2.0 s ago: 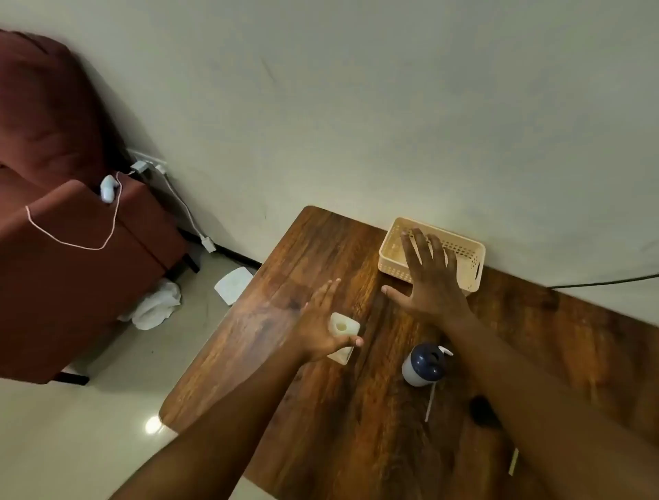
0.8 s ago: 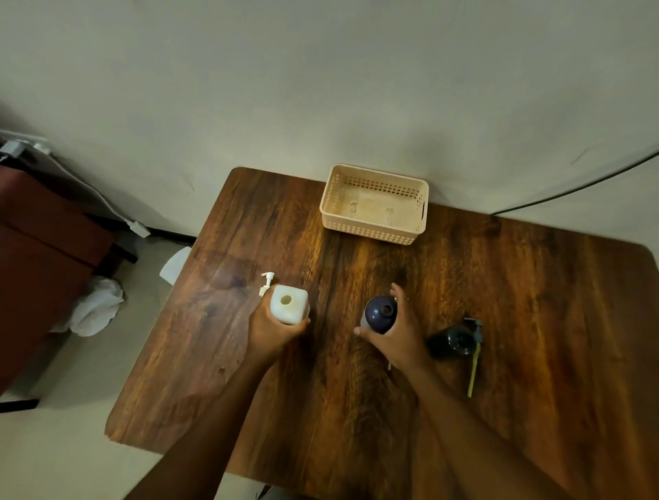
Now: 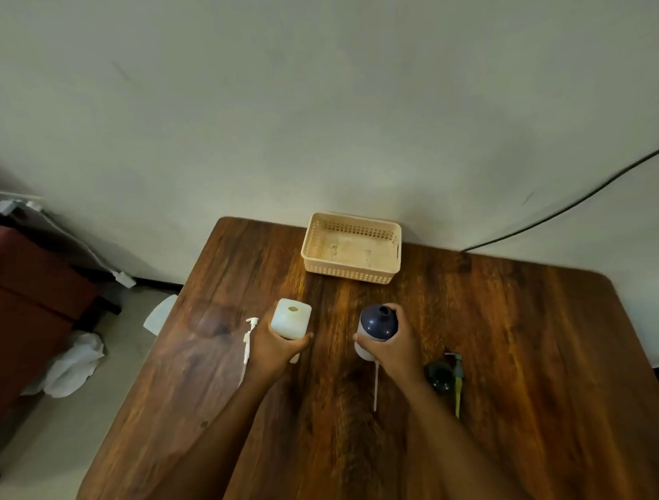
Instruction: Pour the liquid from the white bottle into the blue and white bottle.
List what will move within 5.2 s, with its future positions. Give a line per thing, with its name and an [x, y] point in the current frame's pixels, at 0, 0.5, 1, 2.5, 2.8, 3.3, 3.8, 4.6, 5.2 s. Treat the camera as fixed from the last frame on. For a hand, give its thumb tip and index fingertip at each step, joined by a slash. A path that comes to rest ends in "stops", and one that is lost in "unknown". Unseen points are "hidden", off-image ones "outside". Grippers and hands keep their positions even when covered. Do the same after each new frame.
white square bottle: [290, 326] [358, 193] [433, 53] outside outside outside outside outside outside
blue and white bottle: [376, 330] [451, 237] [588, 102] outside outside outside outside outside outside
left hand: [311, 338]/[285, 309] [387, 217]/[358, 164] [466, 89]/[439, 6] [515, 15]/outside [508, 5]/outside [509, 2]/outside outside outside outside
right hand: [352, 338]/[380, 305] [407, 241]/[445, 205] [493, 118]/[549, 68] [538, 62]/outside [546, 58]/outside [538, 55]/outside [537, 56]/outside [552, 43]/outside [562, 31]/outside

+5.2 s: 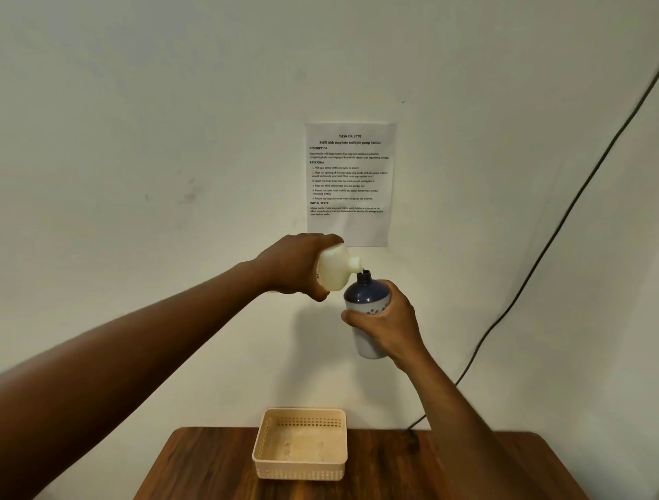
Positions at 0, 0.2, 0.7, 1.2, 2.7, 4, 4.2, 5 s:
white square bottle: [317, 266] [318, 266] [319, 262] [318, 260] [321, 257] stops
left hand: [324, 294]/[340, 255] [325, 294]/[340, 257] [324, 289]/[339, 254] [324, 288]/[339, 252] [326, 285]/[342, 248] [326, 282]/[345, 241] stops

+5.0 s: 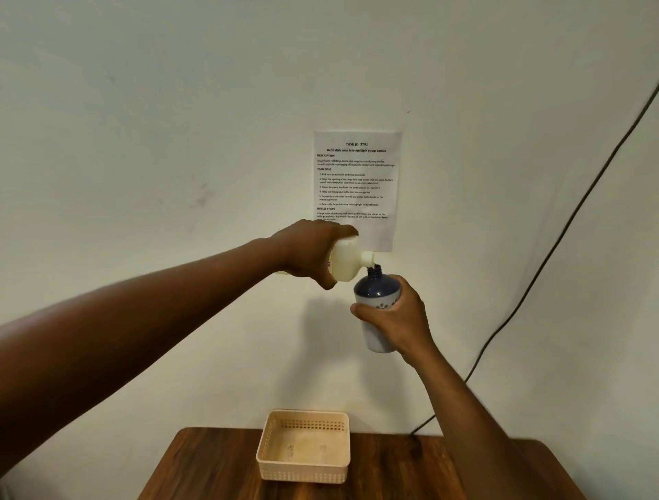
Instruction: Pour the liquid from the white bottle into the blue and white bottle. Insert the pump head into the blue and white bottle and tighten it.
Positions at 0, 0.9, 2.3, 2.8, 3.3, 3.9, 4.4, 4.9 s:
white square bottle: [328, 257] [331, 255] [266, 336] [225, 440] outside outside stops
blue and white bottle: [378, 308] [379, 307] [330, 339] [282, 393] [260, 425] [269, 431] [307, 416] [383, 423]
left hand: [332, 284]/[351, 245] [334, 281]/[354, 241] [289, 344]/[278, 305] [244, 454]/[231, 409] outside/[213, 497] outside outside/[227, 472] outside/[328, 466]
right hand: [353, 304]/[378, 277] [353, 303]/[378, 276] [300, 341]/[329, 309] [250, 403]/[283, 363] [231, 433]/[265, 395] [242, 439]/[274, 401] [281, 421]/[310, 388] [358, 424]/[384, 394]

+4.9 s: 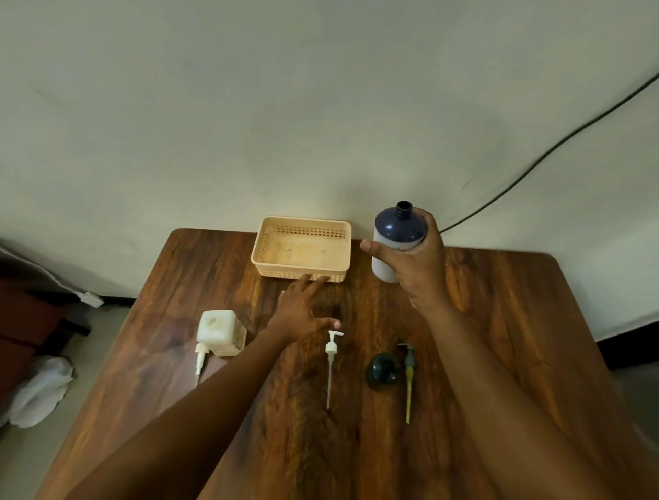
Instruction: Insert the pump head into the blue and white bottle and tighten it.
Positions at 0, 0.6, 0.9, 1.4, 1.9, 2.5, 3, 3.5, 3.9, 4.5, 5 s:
blue and white bottle: [396, 241] [416, 265] [405, 268] [344, 220] [277, 138] [253, 98] [273, 87] [297, 80] [307, 77] [313, 71] [318, 72]
white pump head with clear tube: [331, 348] [333, 355] [328, 351] [275, 279] [173, 97] outside outside outside outside outside outside
left hand: [341, 319]/[325, 273] [345, 350]/[346, 329] [337, 345]/[343, 333] [288, 281]/[294, 261] [196, 110]/[196, 65] outside outside outside outside outside outside
right hand: [362, 241]/[404, 206] [384, 268]/[424, 234] [374, 270]/[410, 236] [307, 224]/[347, 186] [227, 138]/[281, 82] [193, 96]/[253, 33] [214, 75]/[277, 15] [242, 46]/[306, 5] [251, 43]/[316, 3] [255, 43]/outside [263, 39]/outside

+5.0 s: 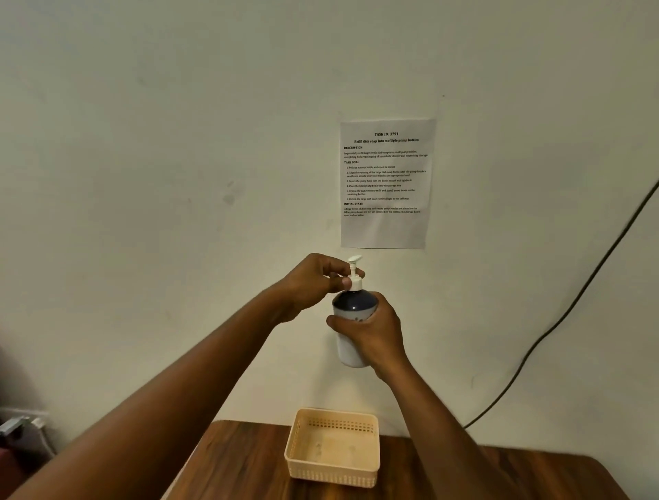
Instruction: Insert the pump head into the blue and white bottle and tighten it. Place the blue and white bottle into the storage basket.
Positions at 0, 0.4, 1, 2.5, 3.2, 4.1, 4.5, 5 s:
blue and white bottle: [354, 326] [357, 323] [358, 326] [321, 360] [311, 399] [307, 427] [307, 420] [308, 427]
white pump head with clear tube: [354, 280] [357, 277] [357, 279] [318, 329] [311, 382] [308, 413] [306, 407] [307, 408]
left hand: [349, 283]/[360, 281] [358, 281]/[359, 278] [360, 285]/[359, 278] [289, 341]/[280, 316] [283, 379]/[274, 361] [278, 409]/[269, 397] [286, 409]/[277, 392] [293, 440]/[277, 412]
right hand: [329, 315]/[359, 292] [329, 311]/[358, 291] [331, 314]/[360, 292] [298, 357]/[320, 330] [295, 406]/[312, 376] [294, 433]/[310, 406] [298, 423]/[319, 395] [311, 446]/[332, 409]

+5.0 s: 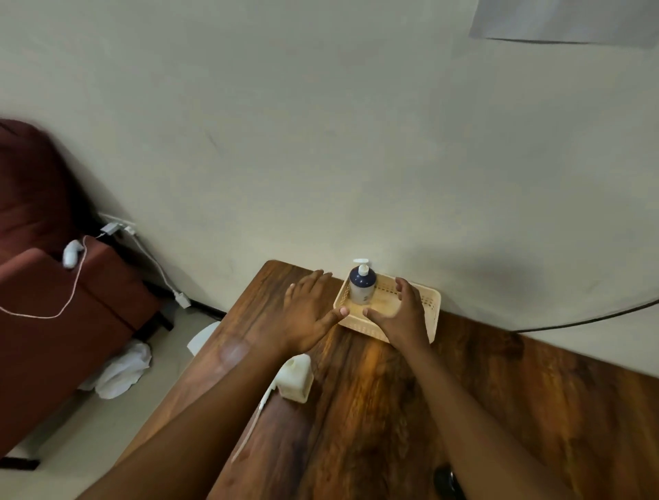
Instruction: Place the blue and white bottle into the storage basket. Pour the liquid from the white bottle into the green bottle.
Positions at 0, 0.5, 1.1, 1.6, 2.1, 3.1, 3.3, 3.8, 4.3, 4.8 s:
white square bottle: [295, 377] [295, 377] [297, 373] [359, 388] [390, 406] [389, 368] [393, 337] [399, 252] [414, 210] [420, 204]
dark green bottle: [447, 482] [447, 482] [447, 482] [447, 482] [447, 482] [464, 417] [463, 377] [470, 300] [474, 271] [480, 269]
left hand: [345, 304]/[330, 270] [316, 383]/[282, 347] [312, 389]/[291, 363] [374, 414]/[354, 371] [406, 433]/[384, 382] [416, 392]/[391, 339] [424, 362]/[398, 303] [423, 288]/[412, 215] [429, 255]/[438, 175] [429, 248]/[448, 159]
right hand: [364, 311]/[395, 280] [365, 342]/[396, 306] [374, 351]/[407, 316] [437, 435]/[476, 385] outside/[480, 436] [438, 419]/[475, 388] [435, 379]/[480, 345] [439, 301]/[482, 261] [440, 269]/[489, 225] [447, 265]/[497, 220]

